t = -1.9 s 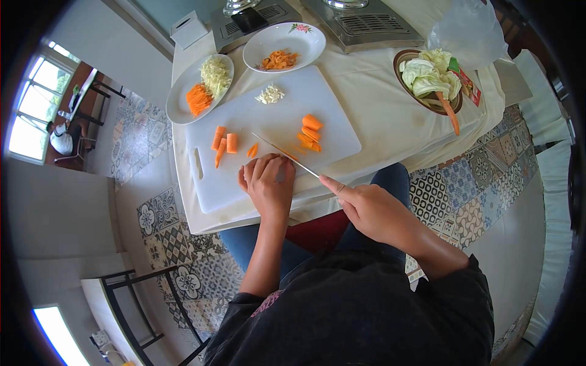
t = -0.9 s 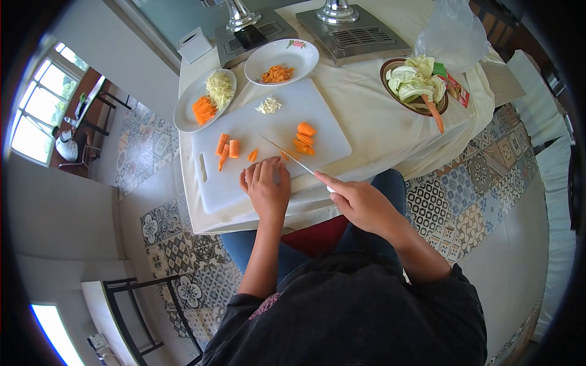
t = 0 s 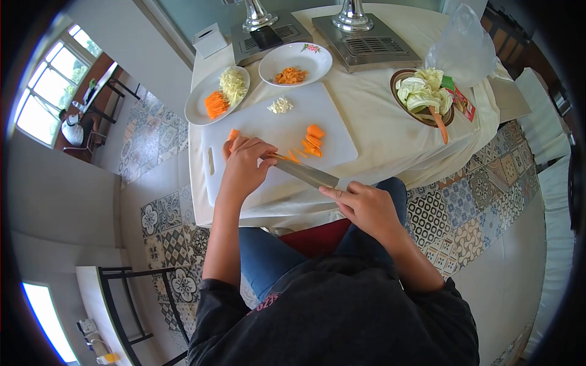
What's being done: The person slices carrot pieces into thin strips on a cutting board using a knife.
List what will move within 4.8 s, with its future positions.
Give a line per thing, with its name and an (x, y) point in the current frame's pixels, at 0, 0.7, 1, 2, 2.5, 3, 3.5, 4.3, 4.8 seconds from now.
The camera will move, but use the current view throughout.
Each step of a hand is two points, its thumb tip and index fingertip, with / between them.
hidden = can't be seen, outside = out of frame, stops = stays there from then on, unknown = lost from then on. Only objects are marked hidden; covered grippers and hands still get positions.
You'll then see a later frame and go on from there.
kitchen knife with white handle: (311, 176) (316, 173) (321, 167) (336, 176) (347, 186) (330, 184) (346, 174) (357, 173) (357, 169)
thin carrot strips: (277, 156) (262, 154) (264, 153) (264, 153) (262, 152) (262, 152) (258, 151) stops
left hand: (272, 160)/(272, 155) (252, 152)/(250, 152) (256, 154)/(254, 154) (257, 155)/(256, 153) (290, 166)/(285, 160) (293, 165)/(285, 157) (284, 160)/(282, 159) (273, 156)/(268, 147) (306, 150)/(305, 145)
right hand: (342, 205)/(323, 189) (354, 203)/(338, 188) (359, 200)/(343, 185) (373, 215)/(362, 189) (389, 224)/(375, 199) (371, 218)/(357, 194) (384, 214)/(373, 188) (389, 212)/(379, 184) (396, 214)/(388, 189)

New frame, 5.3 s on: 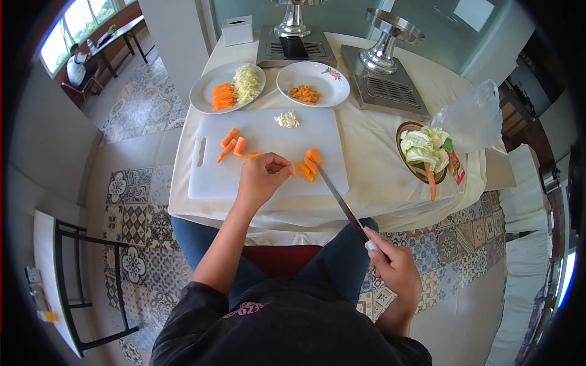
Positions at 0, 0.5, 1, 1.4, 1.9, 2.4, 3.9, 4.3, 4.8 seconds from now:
kitchen knife with white handle: (344, 207) (320, 206) (316, 201) (318, 203) (322, 205) (306, 194) (344, 199) (346, 201) (345, 205)
flat carrot slice: (292, 171) (279, 174) (284, 176) (285, 176) (282, 175) (282, 176) hidden hidden hidden
flat carrot slice: hidden (304, 174) (304, 174) (304, 174) (304, 174) (304, 174) (304, 174) (304, 172) (286, 182)
left hand: (288, 169)/(286, 167) (272, 177)/(270, 170) (276, 178)/(275, 172) (281, 186)/(281, 179) (280, 186)/(281, 180) (278, 186)/(279, 181) (251, 161)/(249, 154) (297, 175)/(300, 166) (278, 180)/(278, 181)
right hand: (370, 256)/(367, 229) (346, 246)/(339, 219) (345, 244)/(339, 218) (351, 245)/(341, 218) (359, 246)/(346, 221) (341, 232)/(330, 208) (367, 245)/(366, 220) stops

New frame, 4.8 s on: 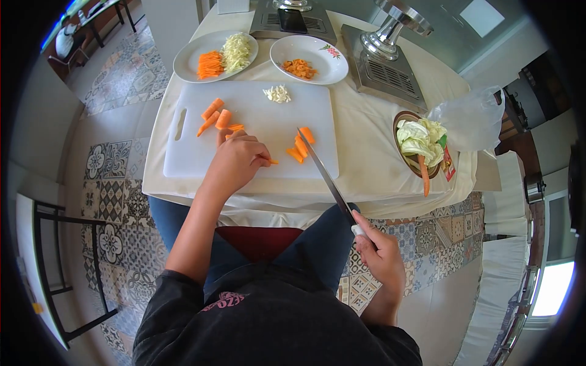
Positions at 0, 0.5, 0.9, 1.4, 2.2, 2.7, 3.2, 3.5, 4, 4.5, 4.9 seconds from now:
kitchen knife with white handle: (335, 192) (313, 193) (300, 189) (295, 184) (296, 182) (289, 173) (290, 174) (289, 173) (314, 179) (300, 178) (302, 183)
left hand: (263, 160)/(264, 161) (254, 154)/(256, 149) (266, 166)/(265, 162) (269, 168)/(267, 162) (270, 168)/(267, 164) (268, 168)/(266, 162) (265, 170)/(275, 156) (265, 167)/(265, 150) (270, 165)/(268, 162) stops
right hand: (355, 240)/(355, 213) (339, 237)/(334, 212) (324, 236)/(318, 207) (327, 236)/(316, 206) (324, 229)/(312, 195) (325, 220)/(313, 192) (323, 217)/(308, 193) (323, 218)/(312, 191) (343, 224)/(338, 193) (334, 229)/(322, 195) (345, 237)/(328, 202)

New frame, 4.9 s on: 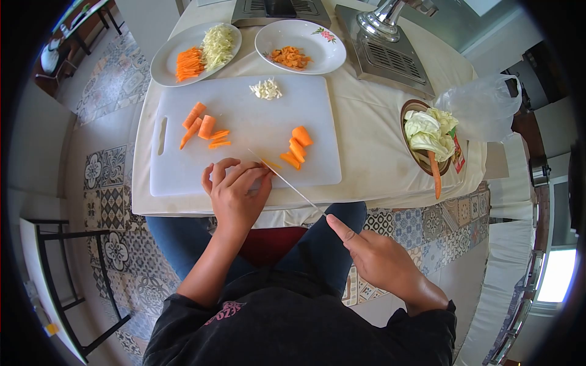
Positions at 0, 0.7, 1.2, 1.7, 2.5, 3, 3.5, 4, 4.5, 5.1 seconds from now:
kitchen knife with white handle: (300, 195) (284, 182) (285, 184) (286, 182) (291, 190) (287, 184) (283, 186) (289, 195) (337, 193) (330, 216)
left hand: (261, 177)/(262, 173) (262, 177)/(259, 176) (261, 177)/(257, 161) (260, 176)/(255, 163) (263, 177)/(262, 173) (264, 178)/(261, 176) (259, 183)/(257, 169) (257, 184)/(262, 150) (261, 174)/(269, 160) (263, 173)/(262, 169)
right hand: (350, 251)/(330, 217) (334, 235)/(313, 205) (326, 228)/(309, 203) (327, 229)/(311, 202) (335, 241)/(320, 208) (330, 234)/(311, 202) (326, 236)/(310, 209) (325, 239)/(311, 215) (359, 246)/(356, 221) (366, 264)/(355, 248)

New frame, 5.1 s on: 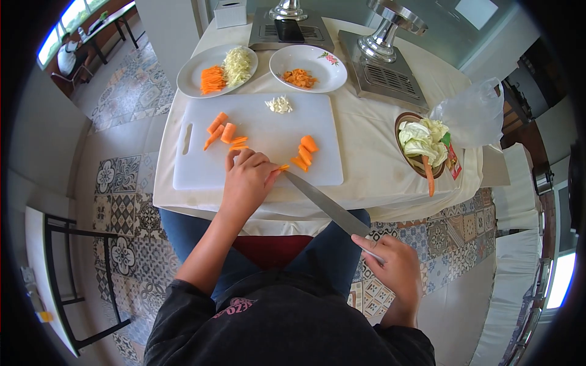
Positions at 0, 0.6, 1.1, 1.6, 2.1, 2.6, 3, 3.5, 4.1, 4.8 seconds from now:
kitchen knife with white handle: (332, 210) (290, 188) (340, 194) (355, 193) (352, 196) (350, 194) (343, 197) (313, 198) (300, 191) (301, 187)
flat carrot slice: (282, 167) (242, 147) (239, 146) stops
flat carrot slice: (299, 163) (299, 163) (299, 163) (301, 165) (300, 167) (288, 166) (278, 166) (282, 173) (278, 172) (276, 167)
left hand: (276, 173)/(274, 169) (235, 153)/(235, 150) (265, 162)/(269, 153) (289, 167)/(289, 164) (292, 174)/(290, 166) (286, 170)/(281, 171) (265, 167)/(268, 155) (277, 177)/(274, 172) (275, 179)/(272, 175) (274, 175)/(271, 170)
right hand: (366, 255)/(355, 237) (326, 231)/(313, 213) (368, 246)/(364, 222) (378, 245)/(378, 221) (375, 245)/(374, 222) (374, 247)/(373, 222) (367, 246)/(365, 218) (340, 240)/(331, 212) (335, 238)/(324, 208) (338, 234)/(326, 204)

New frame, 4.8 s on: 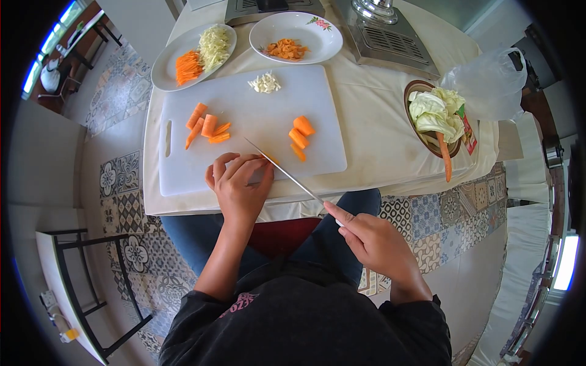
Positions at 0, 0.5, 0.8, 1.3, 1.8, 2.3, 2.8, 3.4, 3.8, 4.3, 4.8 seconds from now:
kitchen knife with white handle: (297, 182) (299, 181) (304, 183) (284, 170) (292, 171) (291, 176) (301, 181) (283, 170) (295, 175) (290, 177) (288, 175)
right hand: (343, 233)/(327, 201) (348, 233)/(328, 201) (353, 232)/(332, 200) (334, 218)/(312, 188) (339, 219)/(322, 190) (336, 222)/(318, 191) (347, 228)/(325, 193) (333, 218)/(309, 189) (338, 221)/(320, 188) (336, 222)/(317, 190) (332, 217)/(311, 185)

